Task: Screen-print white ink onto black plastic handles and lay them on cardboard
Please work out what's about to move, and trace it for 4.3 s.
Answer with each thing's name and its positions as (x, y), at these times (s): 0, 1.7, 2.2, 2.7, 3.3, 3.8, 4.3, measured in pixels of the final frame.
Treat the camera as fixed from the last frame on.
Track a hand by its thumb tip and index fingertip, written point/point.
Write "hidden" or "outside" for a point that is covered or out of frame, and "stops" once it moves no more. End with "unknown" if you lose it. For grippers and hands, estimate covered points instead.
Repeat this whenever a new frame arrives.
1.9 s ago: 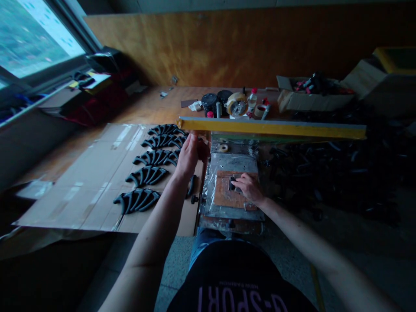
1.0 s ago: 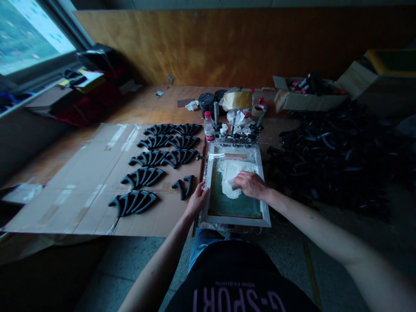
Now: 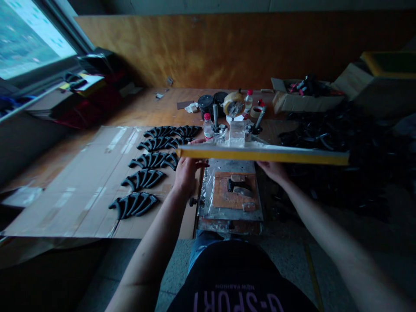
screen printing frame: (250, 153) (244, 172) (243, 177) (242, 181) (235, 185) (237, 185) (261, 134)
small squeegee: (237, 135) (237, 135) (237, 135) (237, 135) (238, 191) (236, 170) hidden
left hand: (192, 145)/(202, 144) (189, 159)/(203, 162) (195, 166)/(204, 168) (199, 173)/(205, 173) (208, 188)/(204, 181) (208, 186)/(204, 179) (189, 136)/(202, 139)

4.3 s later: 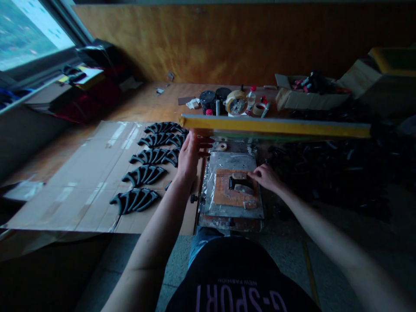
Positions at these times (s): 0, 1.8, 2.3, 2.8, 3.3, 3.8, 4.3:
screen printing frame: (263, 132) (221, 141) (221, 141) (239, 178) (236, 182) (237, 183) (262, 142)
small squeegee: hidden hidden hidden (241, 147) (240, 187) (239, 179) hidden
black plastic handle: (239, 183) hidden hidden (171, 180) stops
black plastic handle: hidden (279, 175) (243, 182) hidden hidden hidden (238, 182)
right hand: (252, 172)/(257, 174) (283, 180)/(278, 176) (255, 182)/(246, 179) unknown

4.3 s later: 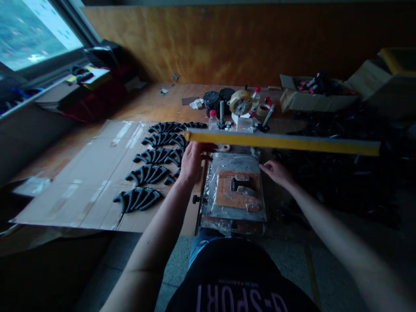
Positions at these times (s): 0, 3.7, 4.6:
screen printing frame: (266, 144) (254, 131) (238, 183)
left hand: (193, 134)/(210, 138) (197, 161)/(197, 168) (213, 186)/(208, 178)
right hand: (260, 166)/(263, 168) (242, 186)/(237, 184) (238, 163)/(237, 153)

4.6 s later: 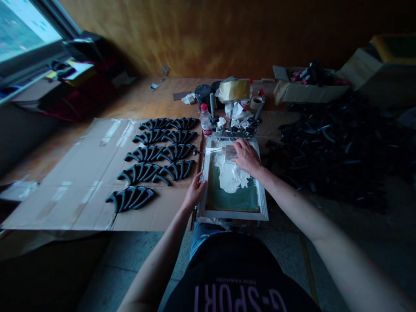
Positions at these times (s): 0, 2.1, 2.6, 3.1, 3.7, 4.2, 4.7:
screen printing frame: (233, 178) (253, 122) (253, 122) (236, 176) (232, 178) (233, 178) (249, 149)
small squeegee: (231, 153) hidden hidden (233, 150) (235, 185) (235, 181) (233, 130)
black plastic handle: hidden (283, 181) (236, 180) hidden hidden hidden (235, 178)
right hand: (231, 157)/(230, 147) (295, 179)/(291, 177) (244, 178)/(238, 176) (266, 167)/(260, 164) (240, 185)/(237, 189) (234, 184)/(230, 182) (259, 156)/(260, 159)

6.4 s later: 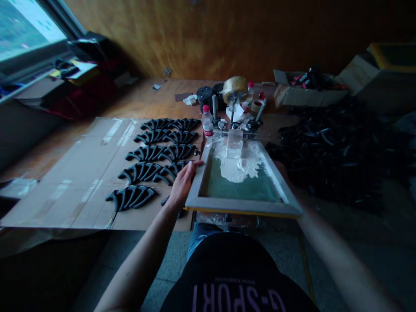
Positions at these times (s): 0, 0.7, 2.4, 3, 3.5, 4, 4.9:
screen printing frame: (239, 174) (233, 177) (263, 123) (263, 123) (235, 177) (232, 178) (250, 147)
small squeegee: (235, 145) (239, 183) hidden hidden (235, 153) (241, 188) (238, 127)
black plastic handle: hidden hidden (286, 191) (231, 179) hidden hidden (235, 178)
left hand: (194, 164)/(203, 164) (206, 183)/(205, 179) unknown
right hand: (262, 162)/(258, 164) (240, 185)/(238, 187) (284, 192)/(283, 182) (236, 180)/(230, 178) (258, 153)/(259, 144) (242, 185)/(239, 187) (261, 154)/(262, 160)

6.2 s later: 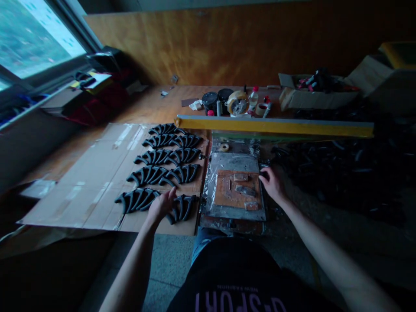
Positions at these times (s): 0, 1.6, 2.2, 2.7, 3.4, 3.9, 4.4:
screen printing frame: (265, 131) (243, 182) (238, 183) (239, 184) (264, 131) (254, 133) (254, 133)
small squeegee: (242, 133) (242, 133) (239, 189) (240, 187) hidden hidden hidden
black plastic handle: hidden hidden hidden hidden (239, 183) (196, 218) (152, 221)
right hand: (262, 176)/(261, 172) (270, 167)/(267, 163) (245, 186)/(242, 189) (240, 186)/(236, 184) (247, 184)/(250, 185) (198, 224)/(196, 221) (183, 225)/(184, 218)

